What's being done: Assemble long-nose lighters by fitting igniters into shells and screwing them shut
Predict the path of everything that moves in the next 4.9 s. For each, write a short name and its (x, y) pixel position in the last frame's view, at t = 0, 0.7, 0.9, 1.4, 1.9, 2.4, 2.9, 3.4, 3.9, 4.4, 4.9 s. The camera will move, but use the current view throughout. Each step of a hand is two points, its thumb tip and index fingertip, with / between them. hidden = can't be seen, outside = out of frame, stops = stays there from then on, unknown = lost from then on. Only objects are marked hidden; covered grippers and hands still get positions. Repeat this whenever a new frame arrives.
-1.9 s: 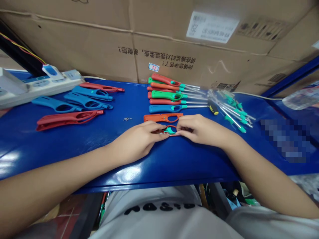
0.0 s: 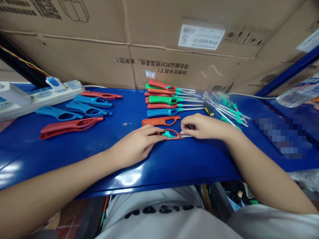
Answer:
orange lighter body with metal nozzle: (168, 135) (165, 136) (165, 136) (165, 136) (165, 137) (163, 137) (162, 137) (162, 136) (163, 132) (163, 128) (163, 127)
orange shell cover half: (160, 121) (164, 118) (164, 116) (164, 126) (164, 130) (162, 133) (161, 134) (162, 134) (162, 130) (162, 126) (162, 126)
left hand: (156, 140)/(169, 139) (157, 134)/(166, 128) (153, 127)/(162, 117) (155, 132)/(161, 124) (157, 137)/(160, 129) (155, 139)/(158, 134) (153, 140)/(155, 136) (153, 140)/(155, 136) (157, 137)/(158, 130) (154, 131)/(155, 127) (155, 132)/(156, 128)
right hand: (182, 132)/(186, 135) (179, 119)/(179, 119) (177, 115)/(180, 116) (174, 123)/(173, 121) (173, 136)/(168, 126) (173, 139)/(168, 130) (171, 139)/(166, 131) (171, 140)/(167, 132) (171, 135)/(169, 132) (174, 132)/(172, 128) (174, 128)/(173, 125)

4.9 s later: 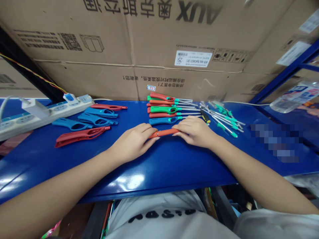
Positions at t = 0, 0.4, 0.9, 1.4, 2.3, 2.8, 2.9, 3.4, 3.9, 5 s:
left hand: (157, 138)/(157, 135) (159, 141)/(158, 141) (160, 136)/(159, 135) (161, 143)/(165, 129) (163, 144)/(164, 139) (158, 136)/(160, 136) (158, 137)/(160, 136) (161, 142)/(161, 138) (160, 143)/(157, 142) (156, 137)/(153, 137)
right hand: (174, 134)/(173, 132) (171, 139)/(170, 134) (176, 132)/(175, 130) (176, 132)/(179, 136) (171, 141)/(167, 138) (176, 134)/(174, 133) (176, 134)/(174, 133) (173, 137)/(170, 135) (171, 139)/(168, 136) (185, 127)/(180, 120)

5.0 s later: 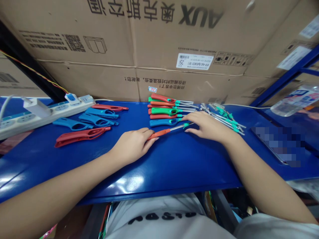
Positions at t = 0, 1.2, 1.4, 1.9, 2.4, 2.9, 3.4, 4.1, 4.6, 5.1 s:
orange lighter body with metal nozzle: (159, 134) (160, 135) (160, 136) (161, 137) (160, 140) (161, 141) (165, 139) (165, 140) (170, 138) (169, 137)
orange shell cover half: (159, 133) (160, 134) (160, 135) (161, 136) (160, 140) (161, 140) (164, 139) (164, 140) (168, 138) (168, 137)
left hand: (157, 139)/(153, 139) (157, 141)/(153, 140) (157, 141)/(154, 140) (159, 142)/(154, 142) (159, 145)/(156, 144) (159, 145)/(157, 143) (161, 146)/(160, 138) (160, 145)/(161, 139) (158, 145)/(159, 135) (156, 143)/(158, 136)
right hand: (186, 129)/(181, 122) (177, 132)/(175, 131) (175, 134)/(172, 133) (175, 135)/(171, 134) (172, 139)/(170, 138) (172, 139)/(171, 139) (182, 135)/(184, 133) (179, 137)/(183, 138) (183, 138)/(196, 134) (186, 136)/(191, 133)

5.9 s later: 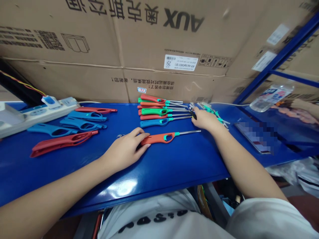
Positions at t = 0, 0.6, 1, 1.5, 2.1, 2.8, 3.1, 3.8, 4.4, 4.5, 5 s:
orange lighter body with metal nozzle: (160, 139) (160, 139) (158, 143) (154, 144) (159, 142) (165, 143) stops
orange shell cover half: (159, 138) (159, 139) (158, 142) (154, 144) (159, 141) (165, 142) stops
black and yellow screwdriver: (193, 114) (198, 102) (150, 117) (138, 124) (149, 116) (172, 113) (171, 114) (172, 114) (164, 119) (162, 120) (159, 119)
small metal screw: hidden hidden hidden (114, 137) (120, 129) (147, 136) (148, 136) (148, 135) (150, 143) stops
left hand: (148, 144)/(150, 136) (148, 145)/(154, 137) (150, 150)/(157, 143) (152, 151)/(158, 145) (152, 150)/(159, 142) (152, 140)/(153, 133) (150, 139)/(152, 138) (150, 138)/(150, 137) (153, 145)/(153, 147) (154, 147)/(154, 149) (154, 148)/(156, 149)
right hand: (192, 118)/(192, 111) (191, 103)/(191, 97) (150, 115)/(151, 116) (141, 122)/(142, 122) (152, 110)/(152, 113) (178, 99)/(174, 110) (177, 99)/(173, 111) (177, 99)/(174, 111) (164, 116)/(159, 112) (160, 122)/(157, 109) (157, 130)/(156, 99)

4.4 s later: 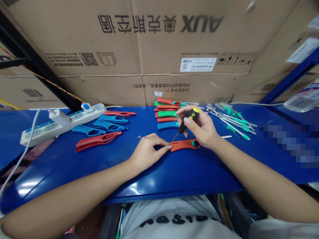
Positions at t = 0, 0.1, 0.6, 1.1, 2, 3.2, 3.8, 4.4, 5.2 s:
black and yellow screwdriver: (186, 121) (186, 122) (182, 121) (183, 119) (182, 121) (178, 122) (185, 124) (180, 121) (181, 123)
left hand: (171, 146)/(172, 148) (172, 148)/(173, 150) (173, 149)/(174, 150) (175, 154)/(177, 140) (173, 152)/(177, 142) (174, 152)/(180, 145) stops
right hand: (185, 118)/(179, 115) (181, 124)/(178, 112) (178, 132)/(178, 103) (176, 127)/(178, 104) (176, 130)/(177, 108) (179, 125)/(173, 106) (176, 127)/(175, 113) (184, 119)/(173, 105) (184, 123)/(173, 107)

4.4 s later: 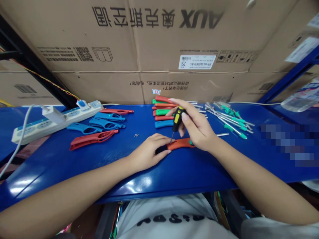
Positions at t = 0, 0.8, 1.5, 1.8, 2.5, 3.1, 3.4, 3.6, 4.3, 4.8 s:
black and yellow screwdriver: (177, 119) (178, 122) (183, 125) (181, 121) (176, 121) (181, 125) (175, 125) (182, 126) (179, 120) (181, 122)
right hand: (181, 117)/(170, 103) (181, 121)/(170, 105) (178, 123)/(173, 113) (174, 125)/(172, 112) (177, 122)/(167, 104) (174, 127)/(172, 118) (179, 121)/(165, 112) (175, 128)/(170, 119) (180, 117)/(174, 107) (175, 123)/(173, 110)

